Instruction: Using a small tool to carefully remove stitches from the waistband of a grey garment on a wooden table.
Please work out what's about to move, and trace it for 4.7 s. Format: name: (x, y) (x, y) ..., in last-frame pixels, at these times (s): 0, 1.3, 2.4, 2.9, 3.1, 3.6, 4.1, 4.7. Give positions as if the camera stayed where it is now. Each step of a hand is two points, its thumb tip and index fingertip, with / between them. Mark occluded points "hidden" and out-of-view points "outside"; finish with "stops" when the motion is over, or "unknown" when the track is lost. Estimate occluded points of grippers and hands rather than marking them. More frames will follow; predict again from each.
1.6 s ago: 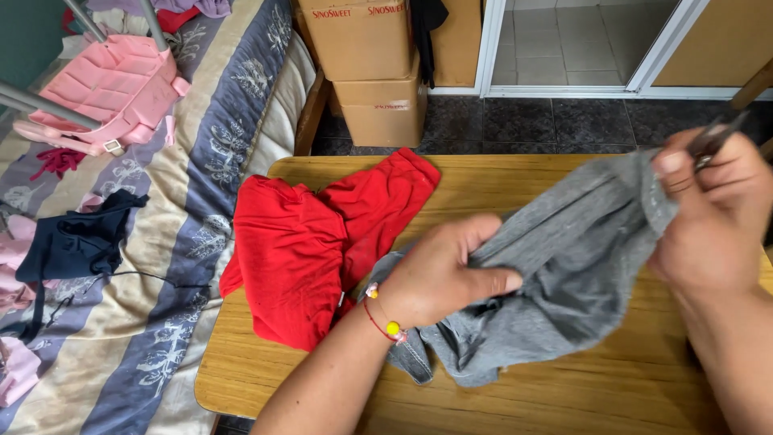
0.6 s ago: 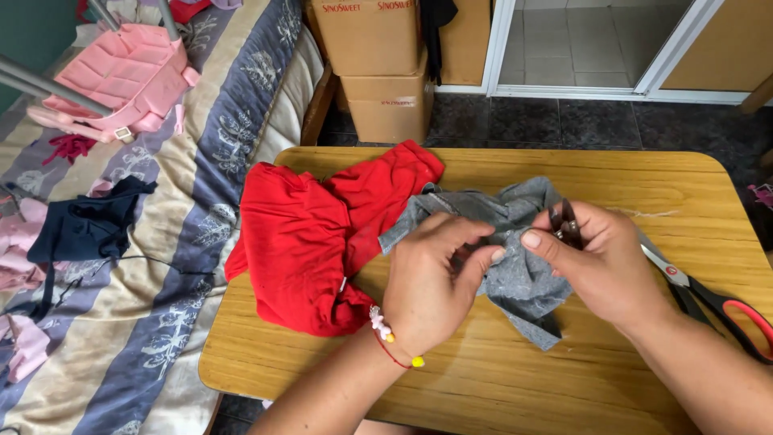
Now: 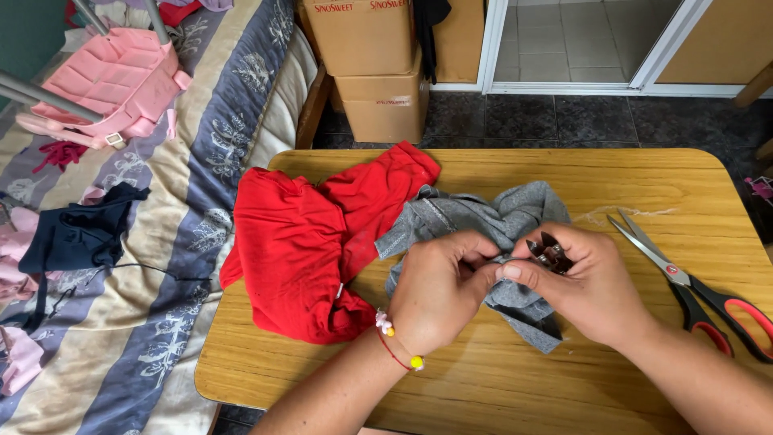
grey garment: (502, 232) (472, 205) (494, 276) (487, 269) (478, 265) (475, 269) (477, 270) (479, 276)
small dark thread snips: (550, 254) (537, 231) (543, 235) (520, 209) (494, 228) (493, 233) stops
left hand: (500, 266)/(502, 266) (479, 265)/(475, 265) (480, 244)/(479, 249) (473, 241)/(474, 244) (462, 236)/(464, 234) (461, 236)/(465, 238) (460, 238)/(465, 239) (467, 245)/(471, 242)
right hand: (505, 270)/(517, 265) (495, 246)/(502, 250) (490, 243)/(497, 237) (501, 224)/(508, 192) (493, 244)/(485, 205) (488, 252)/(478, 205) stops

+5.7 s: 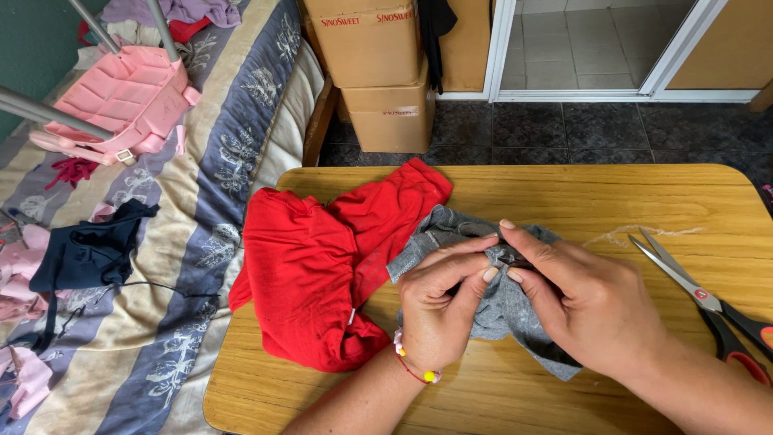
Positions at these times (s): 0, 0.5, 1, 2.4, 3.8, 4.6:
small dark thread snips: (517, 257) (517, 258) (517, 260) (570, 250) (536, 268) (547, 259)
left hand: (492, 267)/(496, 264) (490, 269)/(495, 264) (491, 273)/(502, 269) (470, 261)/(469, 270) (496, 275)/(497, 273) (501, 276)/(492, 271)
right hand: (517, 278)/(506, 227) (519, 279)/(507, 229) (520, 279)/(507, 229) (527, 255)/(533, 255) (513, 279)/(520, 269) (515, 263)/(515, 257)

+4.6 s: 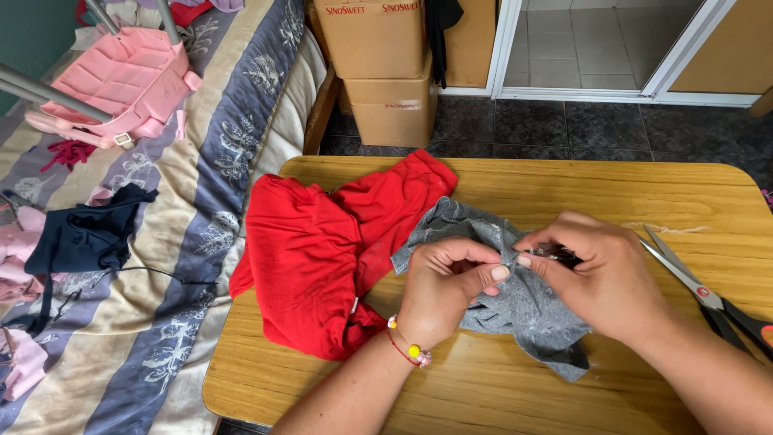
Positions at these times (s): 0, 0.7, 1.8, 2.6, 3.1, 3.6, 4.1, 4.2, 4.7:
small dark thread snips: (556, 254) (524, 255) (525, 253) (565, 247) (564, 257) (559, 259) (554, 249) (544, 252) (523, 249)
left hand: (507, 271)/(499, 265) (490, 251)/(490, 247) (500, 259)/(493, 251) (504, 259)/(500, 257) (502, 262)/(498, 257) (500, 260)/(497, 258) (497, 254)/(494, 250) (491, 250)/(485, 245) (491, 251)/(485, 244)
right hand: (522, 257)/(523, 252) (519, 266)/(507, 227) (517, 264)/(508, 226) (520, 257)/(513, 229) (536, 257)/(531, 250) (537, 254)/(528, 246) (521, 256)/(524, 232) (523, 258)/(520, 225) (517, 260)/(505, 227)

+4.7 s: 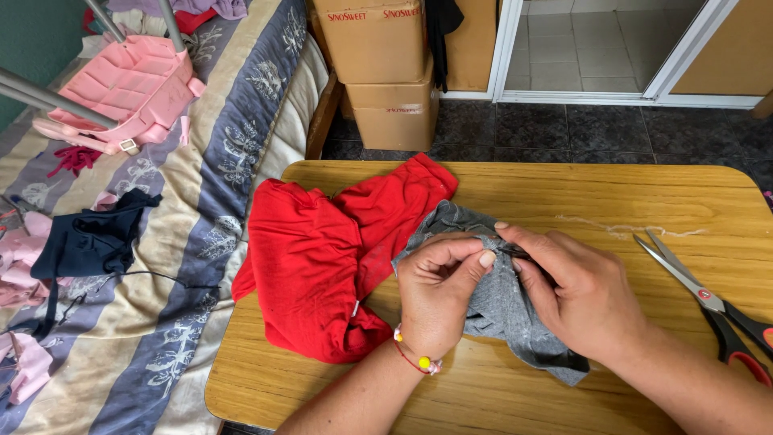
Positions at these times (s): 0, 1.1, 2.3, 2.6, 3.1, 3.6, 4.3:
grey garment: (501, 292) (505, 293) (506, 298) (506, 297) (515, 295) (524, 296) (510, 284)
small dark thread snips: (522, 253) (522, 253) (518, 257) (517, 256) (552, 245) (578, 242) (600, 238)
left hand: (490, 255)/(484, 247) (496, 257)/(491, 251) (499, 262)/(498, 259) (499, 263)/(500, 260) (500, 261)/(501, 259) (501, 265)/(501, 261) (446, 246)/(447, 235)
right hand: (516, 263)/(504, 230) (517, 265)/(508, 232) (517, 269)/(510, 234) (517, 270)/(508, 233) (525, 259)/(517, 215) (529, 247)/(535, 249) (547, 245)/(550, 240)

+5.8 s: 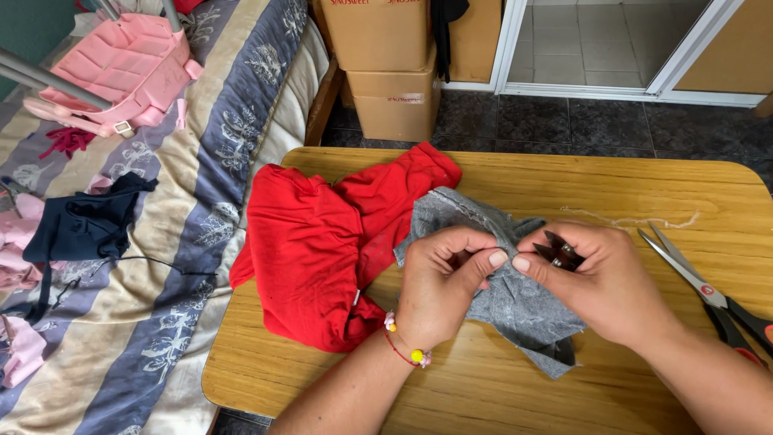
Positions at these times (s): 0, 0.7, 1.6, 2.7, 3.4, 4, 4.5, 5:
small dark thread snips: (559, 251) (572, 249) (558, 235) (530, 245) (528, 244) (523, 243) (520, 243) (541, 242)
right hand: (513, 264)/(516, 262) (525, 250)/(530, 249) (532, 246)/(540, 209) (520, 254)/(514, 222) (519, 255)/(516, 223) (517, 256)/(514, 224) (518, 259)/(514, 227) (520, 256)/(515, 214)

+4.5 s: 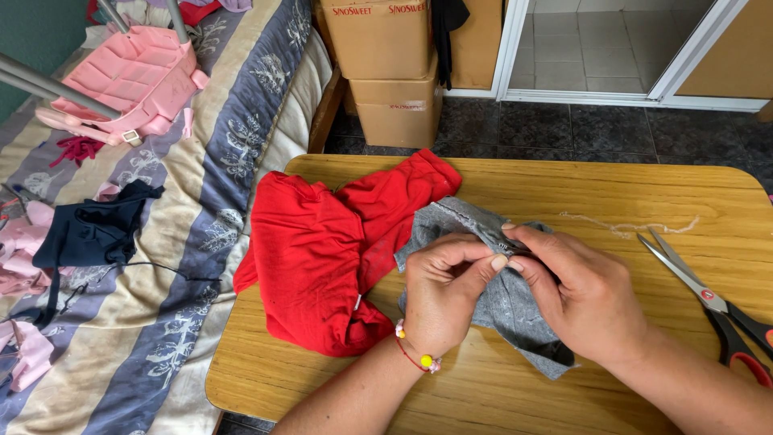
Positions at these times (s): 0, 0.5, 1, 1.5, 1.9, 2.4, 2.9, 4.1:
grey garment: (505, 290) (507, 293) (525, 291) (522, 292) (530, 280) (519, 286) (520, 277) (522, 283)
small dark thread snips: (519, 248) (540, 247) (562, 234) (557, 241) (594, 213) (570, 245) (583, 228) (581, 241)
left hand: (504, 257)/(499, 258) (508, 260)/(505, 264) (513, 268)/(506, 270) (513, 265)/(502, 288) (512, 266)/(498, 290) (502, 261)/(498, 260) (492, 252)/(492, 252) (509, 262)/(504, 261)
right hand: (518, 263)/(513, 232) (520, 260)/(514, 218) (525, 249)/(531, 249) (520, 254)/(531, 263) (551, 223)/(559, 229) (529, 249)/(532, 249) (551, 224)/(559, 221) (533, 239)/(538, 237)

